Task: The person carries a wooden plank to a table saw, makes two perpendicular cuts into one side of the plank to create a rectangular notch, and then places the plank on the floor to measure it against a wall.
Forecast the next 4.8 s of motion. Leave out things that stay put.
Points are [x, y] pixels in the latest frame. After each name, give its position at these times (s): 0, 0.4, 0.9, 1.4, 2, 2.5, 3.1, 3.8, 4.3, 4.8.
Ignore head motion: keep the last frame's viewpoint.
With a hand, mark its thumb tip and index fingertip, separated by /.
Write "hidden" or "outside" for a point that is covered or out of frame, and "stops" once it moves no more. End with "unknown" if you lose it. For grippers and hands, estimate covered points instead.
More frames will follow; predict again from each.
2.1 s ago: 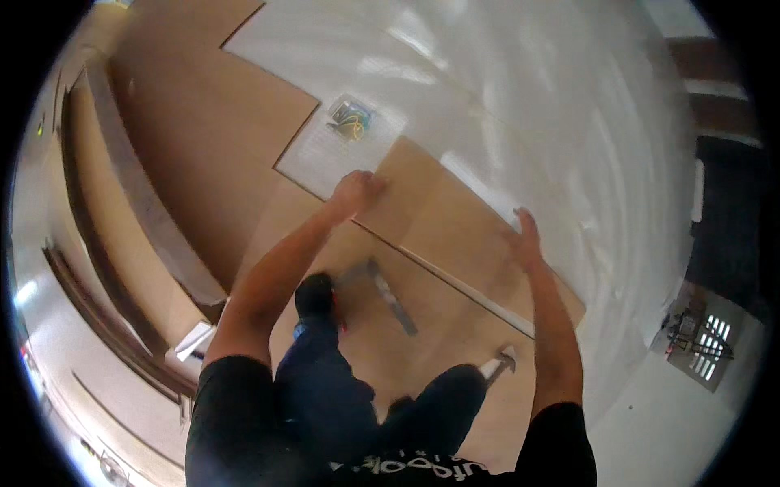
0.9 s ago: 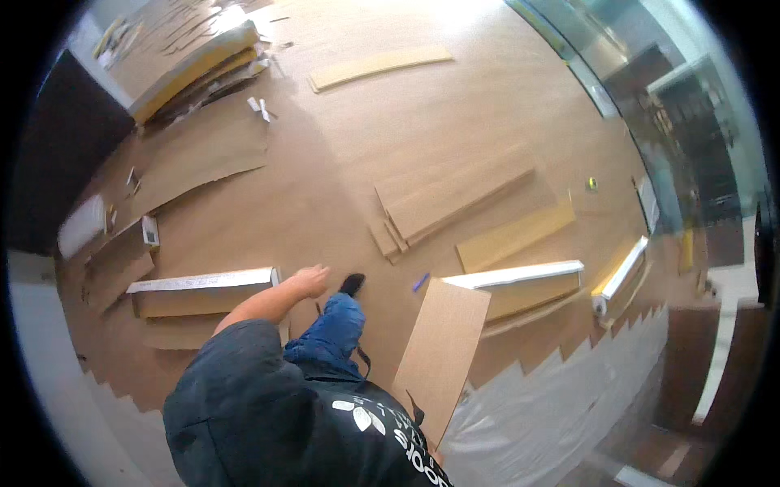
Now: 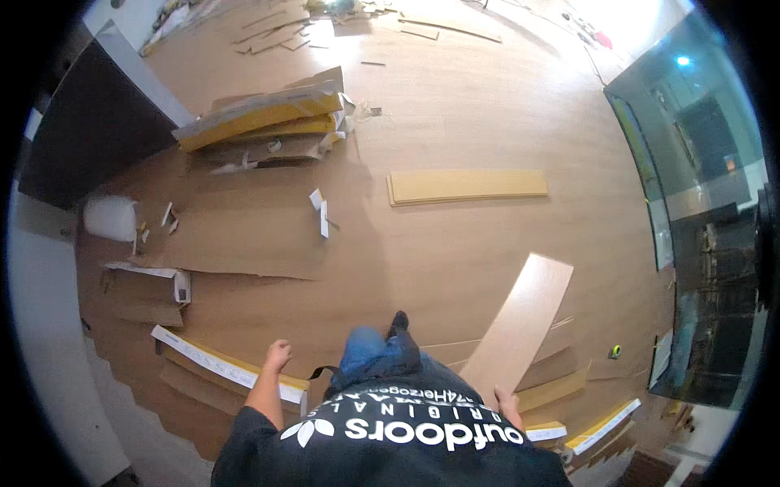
light wooden floor plank: [502, 356] [533, 216] [504, 42] outside outside outside outside [317, 2] stops
left hand: [289, 345]/[288, 342] [328, 326]/[331, 329] [310, 94]/[310, 94] [350, 111]/[352, 117] outside outside outside [285, 10]/[285, 13] [289, 8]/[289, 11] [290, 6]/[290, 9]
right hand: [494, 390]/[497, 389] [534, 232]/[540, 245] [507, 60]/[516, 72] outside outside outside outside outside outside outside

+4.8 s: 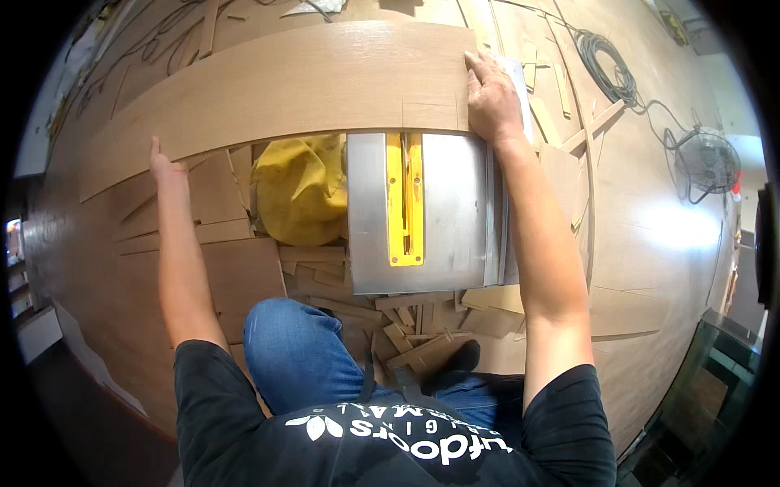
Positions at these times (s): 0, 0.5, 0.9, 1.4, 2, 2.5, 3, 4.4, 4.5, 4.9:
light wooden floor plank: [253, 93] [260, 94] [256, 98] [256, 105] [253, 111] [253, 117] [257, 113] [233, 98] stops
left hand: [155, 134]/[165, 129] [155, 141]/[166, 135] [153, 141]/[163, 135] [154, 146]/[165, 138] [155, 151]/[163, 145] [151, 158]/[160, 153] [154, 160]/[162, 156] [140, 148]/[147, 147] stops
right hand: [472, 73]/[468, 53] [473, 75]/[468, 57] [473, 76]/[468, 56] [473, 80]/[470, 62] [474, 88]/[470, 68] [474, 96]/[469, 74] unknown

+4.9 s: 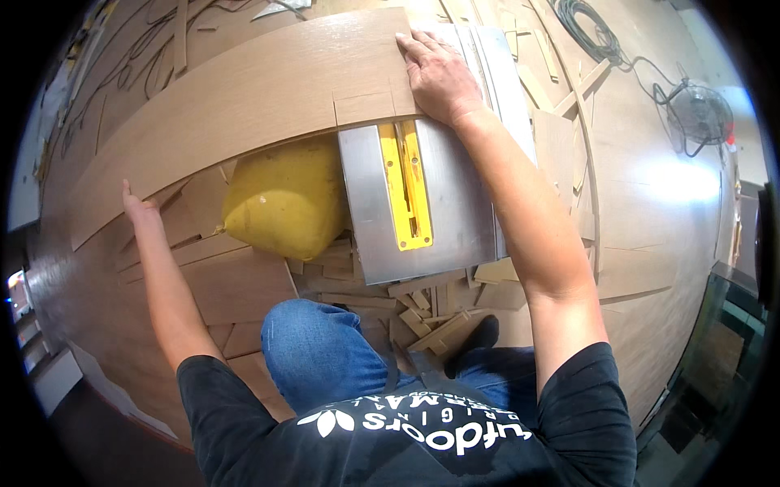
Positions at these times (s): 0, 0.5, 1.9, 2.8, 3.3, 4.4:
light wooden floor plank: [217, 105] [218, 106] [220, 125] [221, 119] [221, 120] [243, 99]
left hand: [126, 177]/[133, 173] [127, 177]/[135, 174] [121, 195]/[131, 187] [125, 189]/[134, 182] [125, 191]/[134, 184] [113, 157]/[131, 142]
right hand: [409, 56]/[404, 33] [412, 60]/[405, 35] [417, 78]/[410, 52] [412, 74]/[404, 49] [411, 78]/[404, 51] [576, 102]/[585, 53]

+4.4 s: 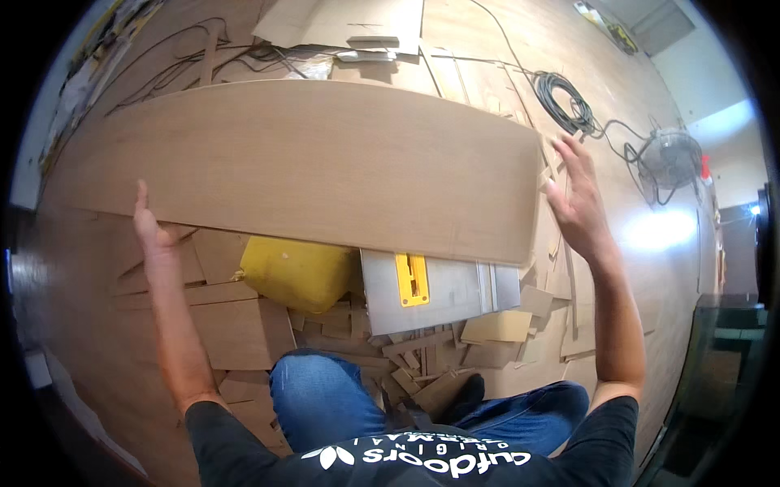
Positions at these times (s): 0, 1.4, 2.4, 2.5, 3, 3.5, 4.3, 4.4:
light wooden floor plank: [268, 161] [425, 101] [391, 173] [394, 183] [406, 192] [428, 178] stops
left hand: [140, 180]/[158, 172] [406, 98]/[391, 100] [352, 91]/[346, 94] [352, 89]/[347, 91] [356, 77]/[355, 79] [362, 78]/[362, 79] [359, 77]/[364, 79] [354, 78]/[358, 79]
right hand: [549, 181]/[557, 140] [512, 201]/[512, 206] [463, 201]/[462, 191] [471, 205]/[464, 190] [476, 211]/[476, 200] [479, 193]/[489, 200] [476, 196]/[489, 194] [472, 194]/[486, 193]

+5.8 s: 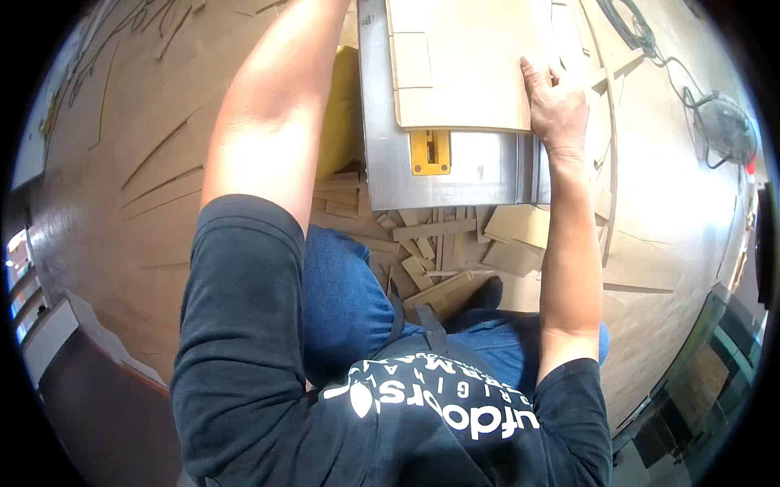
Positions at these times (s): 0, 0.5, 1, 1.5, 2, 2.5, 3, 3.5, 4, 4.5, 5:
light wooden floor plank: [457, 15] [458, 18] [455, 16] [463, 16] [468, 11] [464, 13] [464, 9] outside [466, 8] stops

